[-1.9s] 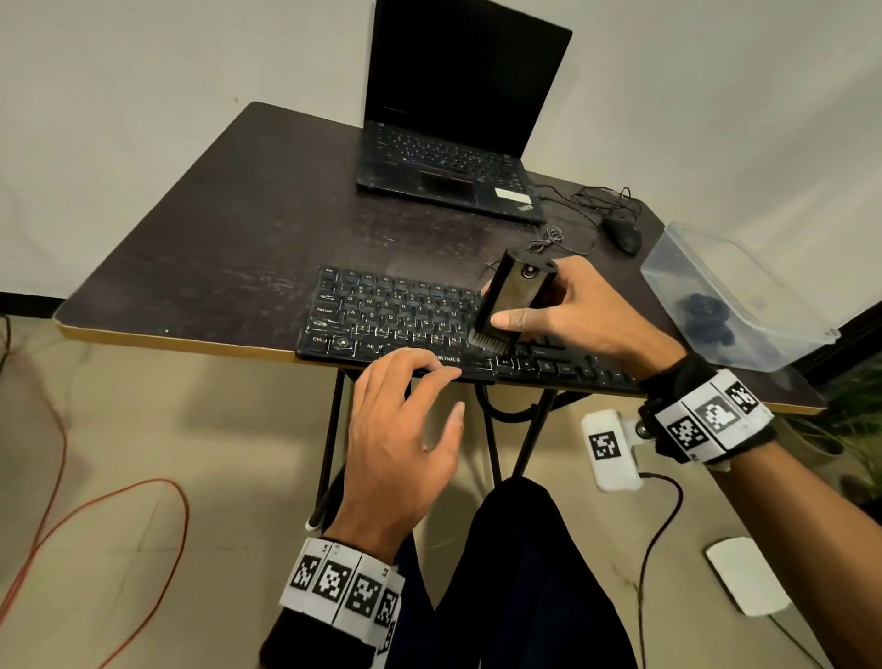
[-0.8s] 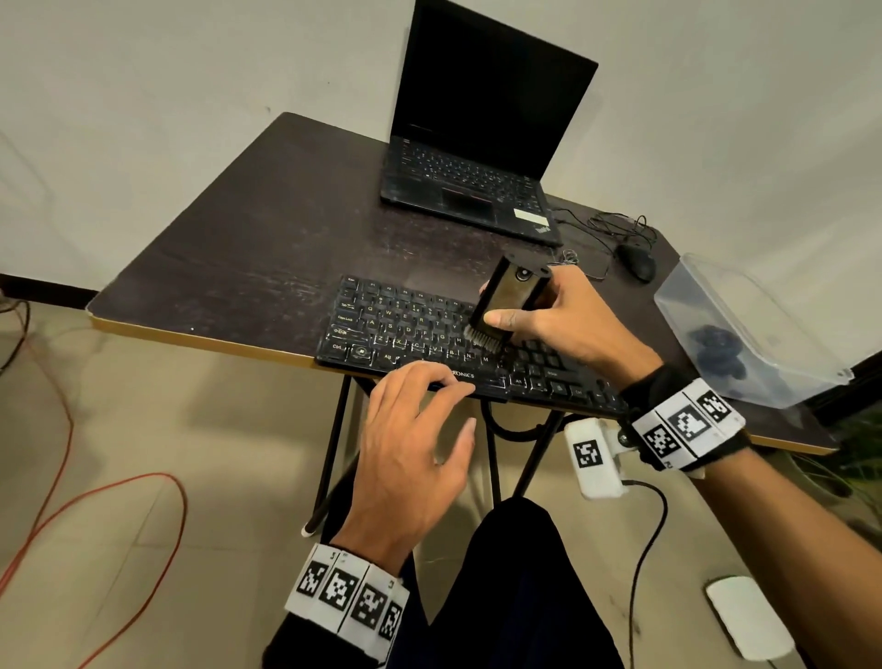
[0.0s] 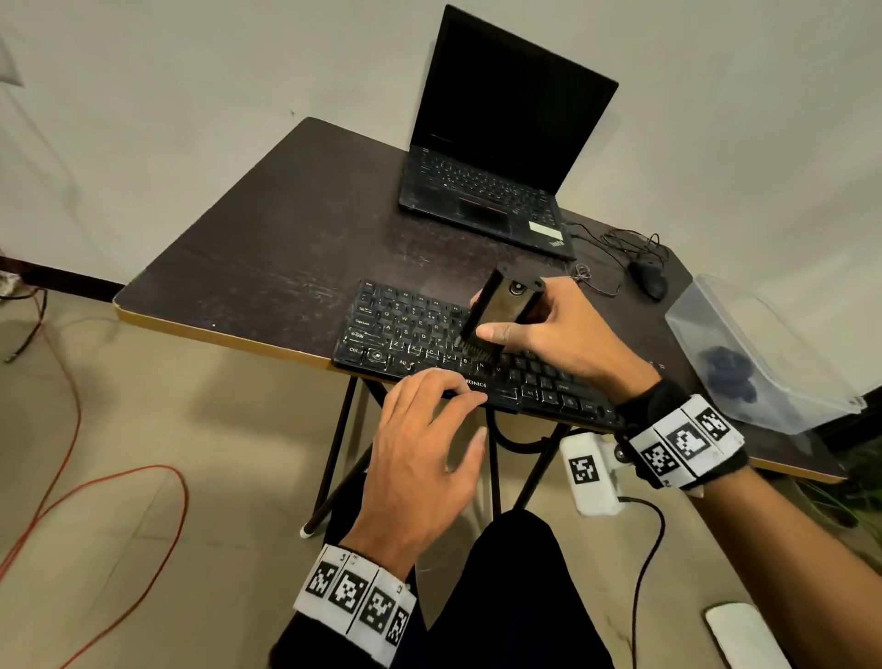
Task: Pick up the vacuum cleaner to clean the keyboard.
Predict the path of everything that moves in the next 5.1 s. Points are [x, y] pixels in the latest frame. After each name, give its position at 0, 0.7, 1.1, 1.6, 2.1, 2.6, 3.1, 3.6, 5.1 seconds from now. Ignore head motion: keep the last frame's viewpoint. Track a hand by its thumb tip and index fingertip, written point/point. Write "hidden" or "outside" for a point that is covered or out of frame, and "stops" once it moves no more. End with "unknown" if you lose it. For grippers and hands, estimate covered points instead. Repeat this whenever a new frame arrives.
black handheld keyboard vacuum with brush: [502, 309] [486, 304] [468, 320] [471, 307] [449, 297] [443, 297] [423, 301] [411, 295] [382, 276]
left hand: [481, 432]/[480, 401] [481, 430]/[479, 399] [484, 432]/[481, 397] [430, 386]/[419, 408] [413, 371]/[419, 407] [411, 370]/[415, 395] stops
right hand: [481, 330]/[481, 311] [462, 326]/[468, 310] [451, 343]/[448, 319] [448, 329]/[453, 307] [426, 322]/[431, 303] [419, 323]/[424, 305] [401, 327]/[406, 308] [391, 325]/[397, 305] [360, 301]/[367, 282]

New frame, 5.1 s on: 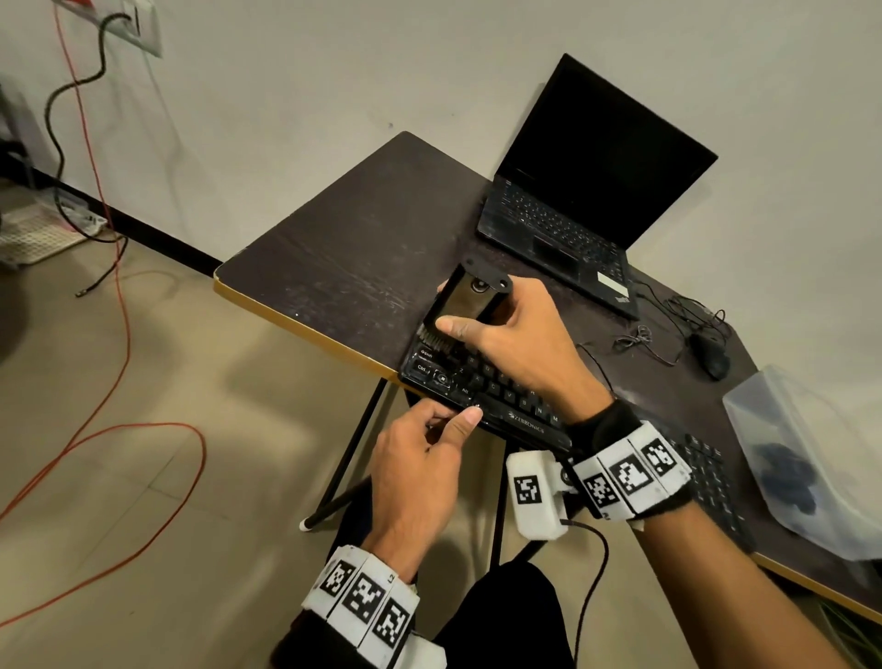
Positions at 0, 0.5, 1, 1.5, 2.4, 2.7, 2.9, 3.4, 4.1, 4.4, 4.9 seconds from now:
black handheld keyboard vacuum with brush: [464, 303] [469, 339] [466, 331] [439, 306] [457, 318] [475, 328] [475, 347] [474, 354] [511, 346] [508, 349] [513, 338]
right hand: [439, 323]/[447, 306] [450, 365]/[456, 345] [444, 356]/[444, 332] [422, 332]/[436, 317] [433, 341]/[440, 324] [454, 352]/[452, 321] [459, 374]/[454, 341] [457, 376]/[456, 350] [487, 368]/[490, 347] [484, 365]/[489, 347] [487, 355]/[494, 337]

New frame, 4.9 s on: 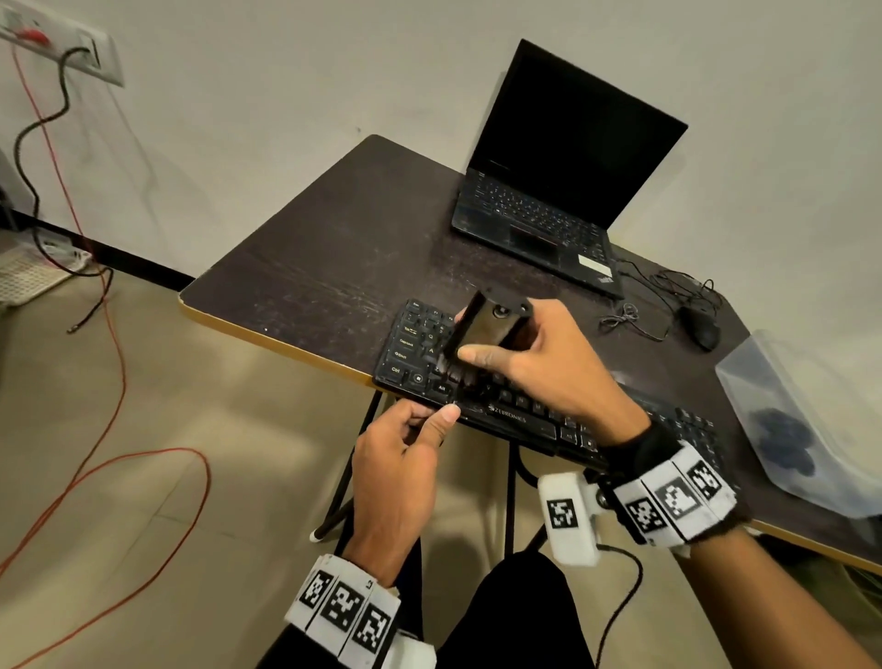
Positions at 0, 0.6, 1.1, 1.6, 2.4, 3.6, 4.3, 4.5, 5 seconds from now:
black handheld keyboard vacuum with brush: [485, 331] [479, 320] [485, 339] [505, 365] [539, 402] [571, 425] [567, 414] [573, 392] [547, 363]
left hand: [449, 400]/[449, 423] [450, 403]/[448, 424] [451, 401]/[447, 422] [443, 405]/[447, 426] [431, 402]/[447, 429] [426, 403]/[443, 430] [461, 411]/[448, 417] stops
right hand: [460, 351]/[466, 332] [452, 341]/[460, 321] [461, 364]/[467, 343] [483, 388]/[491, 373] [504, 427]/[504, 394] [533, 444]/[538, 411] [535, 431]/[538, 398] [543, 409]/[547, 382] [521, 383]/[523, 357]

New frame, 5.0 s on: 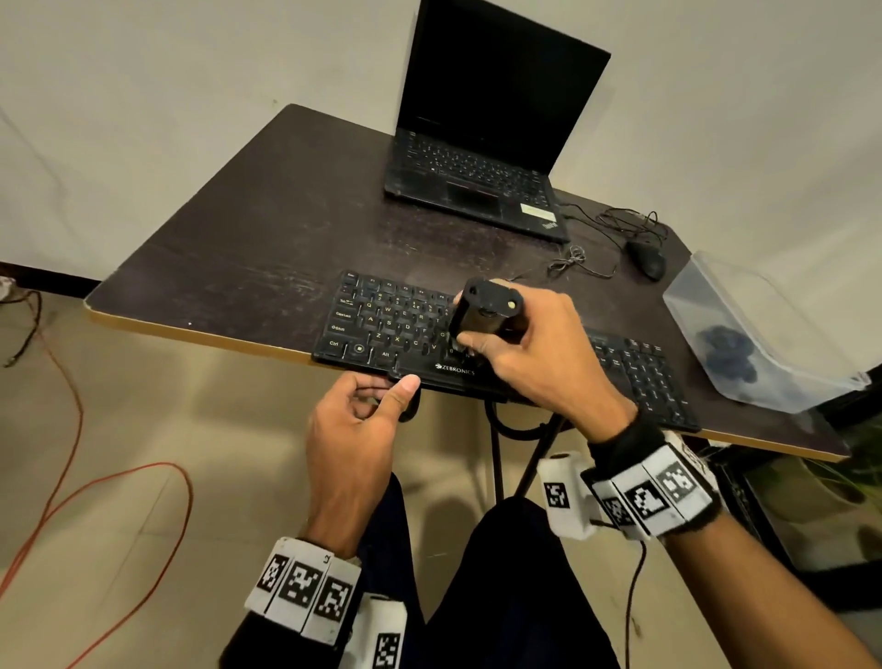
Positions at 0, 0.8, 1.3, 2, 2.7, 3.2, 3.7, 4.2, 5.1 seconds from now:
black handheld keyboard vacuum with brush: [485, 314] [477, 334] [528, 351] [553, 365] [577, 370] [562, 363] [532, 344] [566, 366] [566, 380]
left hand: [410, 373]/[394, 387] [415, 377]/[398, 399] [412, 379]/[396, 401] [463, 419]/[452, 390] [468, 436]/[468, 384] [466, 438]/[467, 384] [467, 437]/[466, 383] [470, 443]/[467, 385] [468, 444]/[467, 385]
right hand: [463, 338]/[462, 312] [455, 362]/[451, 331] [501, 371]/[499, 341] [523, 385]/[525, 357] [550, 381]/[554, 347] [535, 374]/[542, 347] [509, 367]/[514, 349] [543, 388]/[544, 363] [539, 394]/[546, 368]

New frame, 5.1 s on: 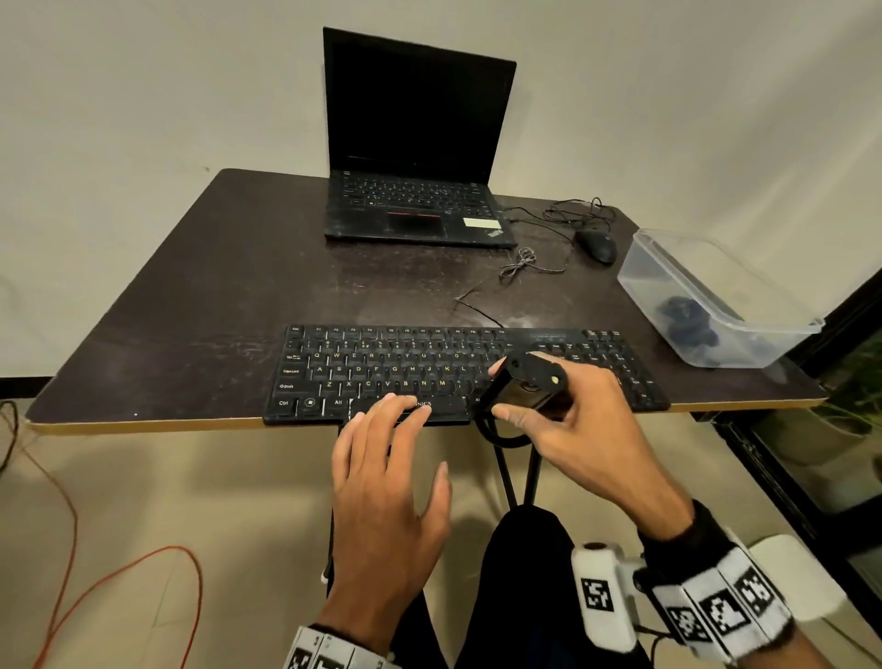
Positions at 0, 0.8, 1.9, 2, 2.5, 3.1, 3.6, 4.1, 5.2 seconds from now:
black handheld keyboard vacuum with brush: [522, 388] [563, 369] [555, 389] [579, 371] [573, 399] [575, 366] [524, 378] [620, 380] [312, 312]
left hand: [440, 472]/[428, 413] [438, 477]/[431, 415] [437, 487]/[428, 422] [435, 487]/[426, 419] [432, 486]/[423, 418] [435, 483]/[423, 418] [434, 485]/[424, 416] [433, 481]/[422, 416] [362, 434]/[350, 405]
right hand: [499, 407]/[500, 380] [538, 389]/[543, 369] [529, 408]/[533, 381] [551, 389]/[559, 369] [545, 420]/[547, 395] [548, 381]/[558, 357] [505, 398]/[506, 373] [592, 399]/[598, 376] [305, 340]/[300, 316]

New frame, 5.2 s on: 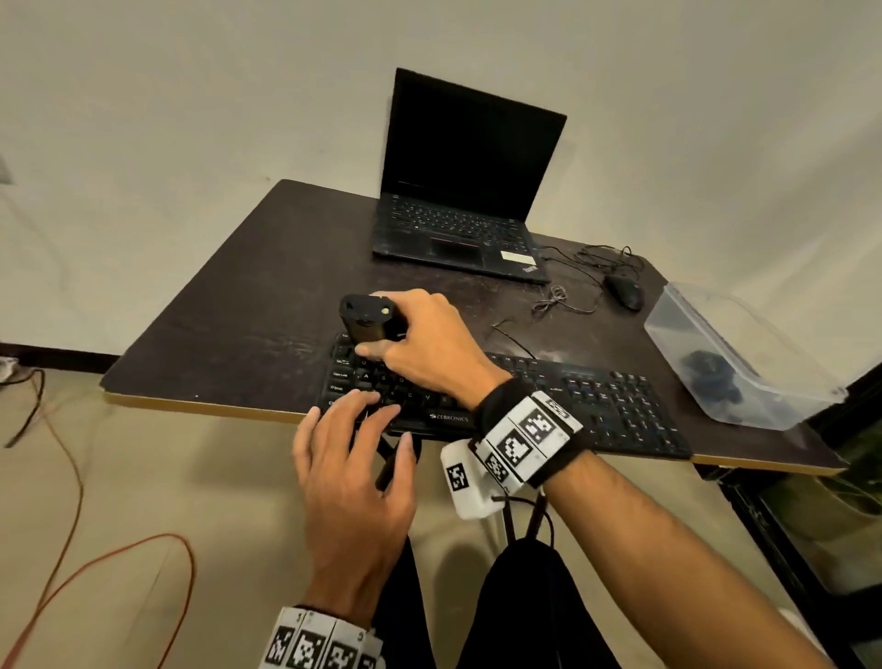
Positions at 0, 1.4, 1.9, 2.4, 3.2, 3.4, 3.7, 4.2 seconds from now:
black handheld keyboard vacuum with brush: [369, 321] [558, 341] [430, 334] [428, 330] [414, 339] [325, 330] [452, 344] [533, 360]
right hand: [360, 347]/[358, 323] [545, 369]/[538, 340] [419, 361]/[412, 331] [421, 365]/[417, 337] [402, 368]/[400, 341] [324, 365]/[327, 340] [439, 380]/[435, 351] [515, 388]/[509, 360]

